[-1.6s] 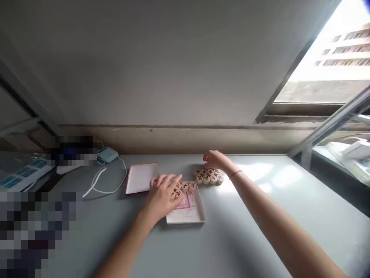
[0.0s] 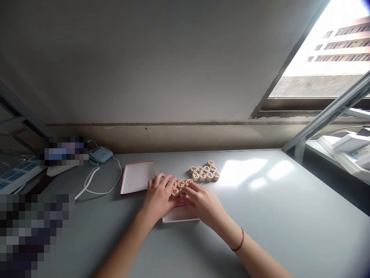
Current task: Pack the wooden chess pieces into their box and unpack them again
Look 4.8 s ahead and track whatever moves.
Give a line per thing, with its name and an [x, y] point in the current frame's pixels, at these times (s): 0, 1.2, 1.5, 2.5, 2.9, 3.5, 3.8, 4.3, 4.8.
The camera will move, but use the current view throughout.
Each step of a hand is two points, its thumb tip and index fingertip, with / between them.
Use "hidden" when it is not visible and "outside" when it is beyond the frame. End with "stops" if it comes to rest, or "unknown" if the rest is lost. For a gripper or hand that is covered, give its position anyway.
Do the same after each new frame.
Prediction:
chess box base: [182, 202] [182, 202] [182, 202] [182, 202] [182, 202] [182, 202] [181, 200] [180, 195] [179, 194]
round wooden chess piece, red character: [211, 163] [189, 185] [189, 187] [191, 193] [191, 190] [189, 187] stops
round wooden chess piece, black character: [194, 169] [194, 169] [194, 169] [194, 169] [194, 169] [192, 166] [191, 165] [191, 180] [185, 185]
left hand: [179, 194]/[178, 180] [185, 192]/[186, 179] [185, 193]/[190, 184] [185, 198]/[185, 184] [167, 197]/[173, 184] [169, 197]/[173, 184] [185, 224]/[185, 218] [182, 212]/[182, 216] [184, 194]/[185, 191]
right hand: [187, 195]/[183, 196] [188, 186]/[187, 184] [187, 190]/[187, 188] [195, 196]/[195, 199] [195, 195]/[193, 197] [192, 170]/[191, 165] [192, 165]/[190, 164] [189, 178]/[188, 177] [180, 190]/[181, 191]

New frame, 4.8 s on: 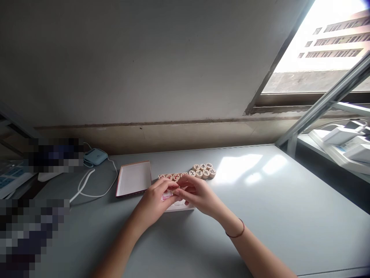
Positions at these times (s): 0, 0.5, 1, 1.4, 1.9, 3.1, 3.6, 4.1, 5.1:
round wooden chess piece, black character: [181, 184] [175, 189] [171, 193] [164, 196] stops
round wooden chess piece, black character: [197, 167] [197, 167] [197, 167] [197, 167] [197, 167] hidden [183, 180] [178, 184] [170, 192]
left hand: [180, 194]/[181, 190] [167, 196]/[164, 200] [161, 198]/[163, 197] [155, 184]/[159, 187] [158, 185]/[161, 187] [178, 194]/[180, 181] [171, 200]/[172, 199] [169, 195]/[172, 197] [161, 196]/[165, 199]
right hand: [175, 190]/[177, 190] [177, 189]/[179, 191] [173, 198]/[167, 195] [169, 199]/[165, 198] [178, 181]/[176, 179] [172, 188]/[175, 190] [180, 179]/[182, 179] [182, 189]/[176, 183] [186, 174]/[184, 172]

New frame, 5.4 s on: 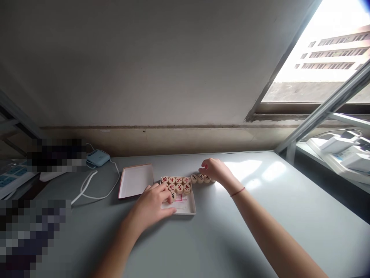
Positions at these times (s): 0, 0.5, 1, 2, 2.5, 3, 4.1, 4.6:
round wooden chess piece, black character: hidden hidden hidden [191, 186] [185, 195] [182, 194] stops
left hand: [173, 209]/[170, 206] [182, 212]/[182, 214] [182, 191]/[185, 177] [184, 199]/[185, 199] [172, 197]/[175, 188] [168, 197]/[167, 199] [175, 189]/[178, 189] unknown
right hand: [202, 170]/[203, 168] [204, 172]/[201, 168] [180, 184]/[178, 177] [192, 191]/[188, 186] [189, 197]/[182, 197] [188, 196]/[188, 199] [205, 164]/[205, 164] [198, 182]/[195, 181]

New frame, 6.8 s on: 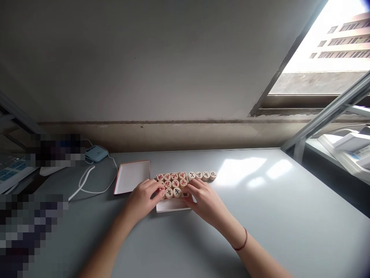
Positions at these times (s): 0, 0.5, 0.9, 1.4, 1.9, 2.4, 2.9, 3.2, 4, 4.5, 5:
round wooden chess piece, black character: [192, 175] [187, 178] [182, 181] [174, 185] [177, 184] [175, 189] [166, 198] [164, 197] hidden hidden hidden
round wooden chess piece, black character: [199, 175] [199, 175] [199, 175] [199, 175] [199, 175] [199, 175] [199, 175] [199, 175] [191, 176] [186, 181] [181, 187]
left hand: [161, 190]/[164, 193] [165, 212]/[165, 212] [164, 206]/[164, 211] [169, 196]/[171, 181] [159, 198]/[164, 197] [167, 205]/[167, 200] [164, 214]/[165, 189] [166, 214]/[166, 194] [176, 205]/[175, 189] [169, 196]/[173, 191] [173, 201]/[174, 197]
right hand: [185, 196]/[184, 195] [194, 181]/[186, 173] [194, 181]/[185, 172] [169, 190]/[168, 177] [174, 187]/[176, 182] [171, 192]/[173, 187] [168, 203]/[165, 198] [167, 201]/[164, 202] [187, 180]/[187, 177] [178, 183]/[181, 181] [177, 190]/[180, 189]

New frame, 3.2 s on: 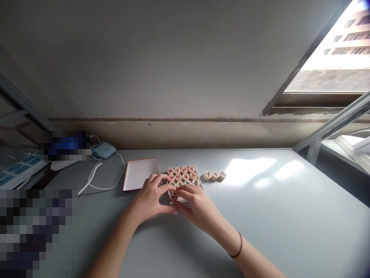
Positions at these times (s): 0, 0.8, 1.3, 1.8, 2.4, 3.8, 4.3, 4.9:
round wooden chess piece, black character: [208, 175] [201, 175] [197, 180] [192, 185] [183, 195] stops
left hand: [175, 212]/[176, 192] [186, 204]/[184, 187] [179, 194]/[183, 190] [182, 200]/[184, 195] [178, 202]/[180, 191] [183, 198]/[188, 189] [196, 189]/[202, 180] [189, 194]/[193, 197]
right hand: [177, 199]/[174, 200] [197, 179]/[196, 175] [190, 181]/[191, 180] [188, 188]/[191, 187] [185, 201]/[185, 199] [216, 180]/[209, 177] [196, 182]/[193, 180] [206, 173]/[205, 174]

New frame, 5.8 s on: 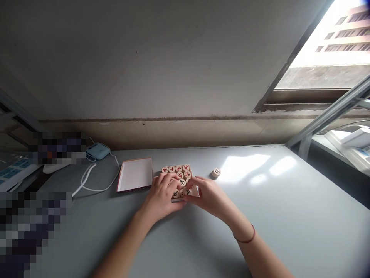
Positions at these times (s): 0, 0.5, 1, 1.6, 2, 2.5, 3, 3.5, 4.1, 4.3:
Chinese chess box lid: [135, 175] [135, 175] [135, 175] [135, 175] [135, 175] [135, 175] [135, 175] [134, 173] [174, 167] [174, 175]
round wooden chess piece, black character: [216, 172] [214, 172] [213, 172] [198, 178] [196, 184] [193, 190] stops
left hand: [182, 201]/[180, 191] [182, 203]/[183, 194] [187, 199]/[188, 187] [183, 188]/[187, 180] [191, 192]/[193, 194] [191, 196]/[188, 185] [174, 181]/[173, 174] [151, 174]/[152, 175] [157, 168]/[159, 164] [160, 172]/[162, 180]
right hand: [187, 196]/[188, 194] [197, 179]/[196, 176] [206, 174]/[203, 171] [191, 177]/[188, 175] [202, 168]/[200, 166] [197, 186]/[196, 187] [192, 195]/[195, 199] [193, 180]/[196, 188] [192, 172]/[190, 162] [188, 178]/[186, 174]

